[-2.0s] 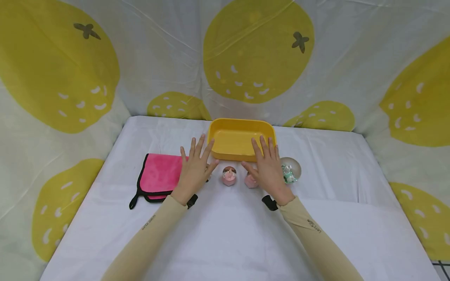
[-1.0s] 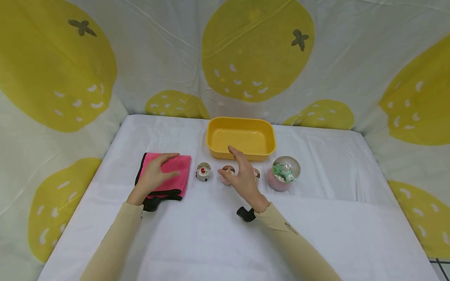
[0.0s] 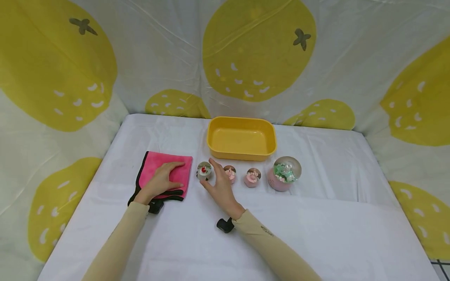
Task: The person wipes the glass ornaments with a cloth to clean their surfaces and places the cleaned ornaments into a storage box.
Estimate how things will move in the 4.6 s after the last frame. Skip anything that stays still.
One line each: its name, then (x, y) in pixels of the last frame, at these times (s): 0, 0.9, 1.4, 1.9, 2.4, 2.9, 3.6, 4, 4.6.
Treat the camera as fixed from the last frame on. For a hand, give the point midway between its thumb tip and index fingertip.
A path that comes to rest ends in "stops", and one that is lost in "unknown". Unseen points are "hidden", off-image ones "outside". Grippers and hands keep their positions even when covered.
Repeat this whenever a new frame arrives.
pink cloth with black trim: (165, 175) (167, 176) (172, 174) (189, 172) (204, 170) (217, 171) (229, 169) (228, 177) (230, 177)
small white-based snow globe with red figure: (205, 171) (203, 173) (204, 172) (220, 165) (235, 162) (237, 164) (239, 164) (240, 167) (246, 172)
left hand: (188, 174) (189, 176) (189, 166) (196, 159) (206, 158) (218, 158) (236, 161) (240, 168) (247, 176)
right hand: (209, 170) (207, 172) (208, 172) (223, 166) (241, 162) (245, 164) (244, 164) (245, 169) (252, 168)

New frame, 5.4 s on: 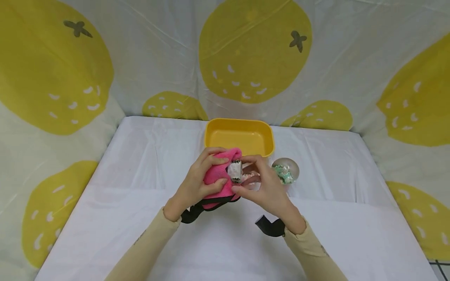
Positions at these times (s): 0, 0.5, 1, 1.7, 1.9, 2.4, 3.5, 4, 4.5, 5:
small white-based snow globe with red figure: (234, 171) (239, 177) (240, 179) (241, 178) (236, 172) (239, 178) (235, 175) (237, 178) (236, 172) (247, 165)
left hand: (234, 173) (238, 179) (239, 181) (239, 182) (235, 178) (238, 180) (233, 178) (236, 181) (229, 172) (222, 169)
right hand: (242, 173) (246, 173) (245, 173) (246, 174) (243, 174) (246, 172) (242, 177) (241, 173) (243, 171) (259, 167)

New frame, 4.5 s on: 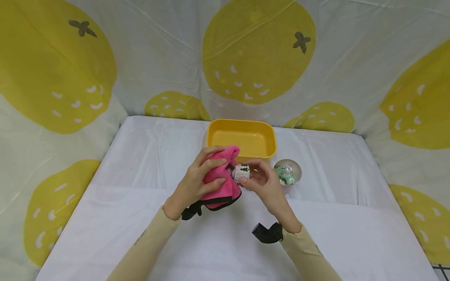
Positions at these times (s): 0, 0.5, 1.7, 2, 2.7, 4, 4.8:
small white-based snow globe with red figure: (238, 173) (250, 165) (254, 171) (250, 170) (246, 178) stops
left hand: (232, 173) (225, 170) (228, 171) (232, 171) (243, 178) (241, 182) (242, 184)
right hand: (246, 172) (262, 168) (257, 169) (255, 171) (247, 181) (248, 175) (248, 175)

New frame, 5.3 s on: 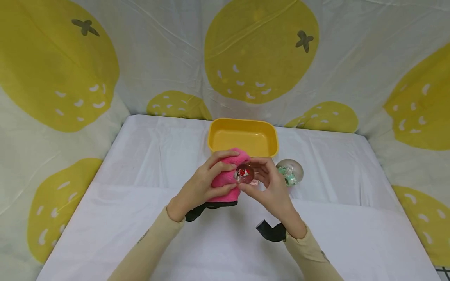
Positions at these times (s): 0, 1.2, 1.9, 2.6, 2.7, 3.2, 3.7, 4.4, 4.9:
pink cloth with black trim: (224, 178) (230, 180) (228, 181) (225, 181) (228, 180) (230, 179) (225, 177) (218, 178) (207, 178)
small white-based snow globe with red figure: (243, 174) (246, 178) (245, 180) (244, 178) (245, 177) (245, 175) (244, 171) (243, 171) (243, 163)
left hand: (240, 181) (244, 183) (243, 184) (242, 183) (244, 184) (246, 184) (240, 180) (232, 177) (220, 175)
right hand: (249, 174) (252, 175) (253, 175) (251, 180) (252, 179) (250, 172) (252, 166) (250, 167) (251, 157)

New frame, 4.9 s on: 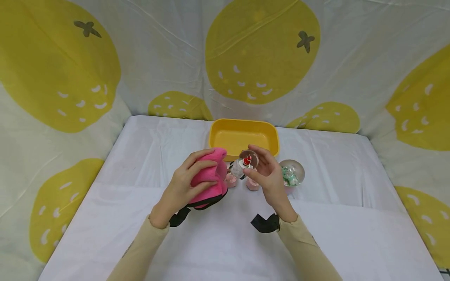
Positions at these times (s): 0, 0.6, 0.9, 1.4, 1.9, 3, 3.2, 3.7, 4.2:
small white-based snow globe with red figure: (244, 164) (238, 142) (233, 131) (226, 127) (224, 128) (224, 135) stops
right hand: (252, 158) (245, 136) (240, 125) (233, 121) (230, 123) (229, 130) (228, 130) (228, 131) (231, 124)

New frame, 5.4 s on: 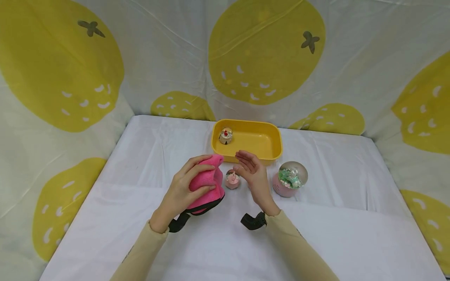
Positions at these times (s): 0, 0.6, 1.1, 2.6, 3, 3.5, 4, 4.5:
pink cloth with black trim: (206, 184) (206, 185) hidden (210, 180) (213, 180) (223, 179) (229, 181) (225, 178)
small pink-based snow globe: (233, 179) (233, 179) (232, 179) (243, 170) (239, 172) (240, 177) (247, 176) (244, 175)
right hand: (242, 159) (237, 173) (236, 178) (250, 170) (246, 172) (242, 180) (250, 176) (250, 177)

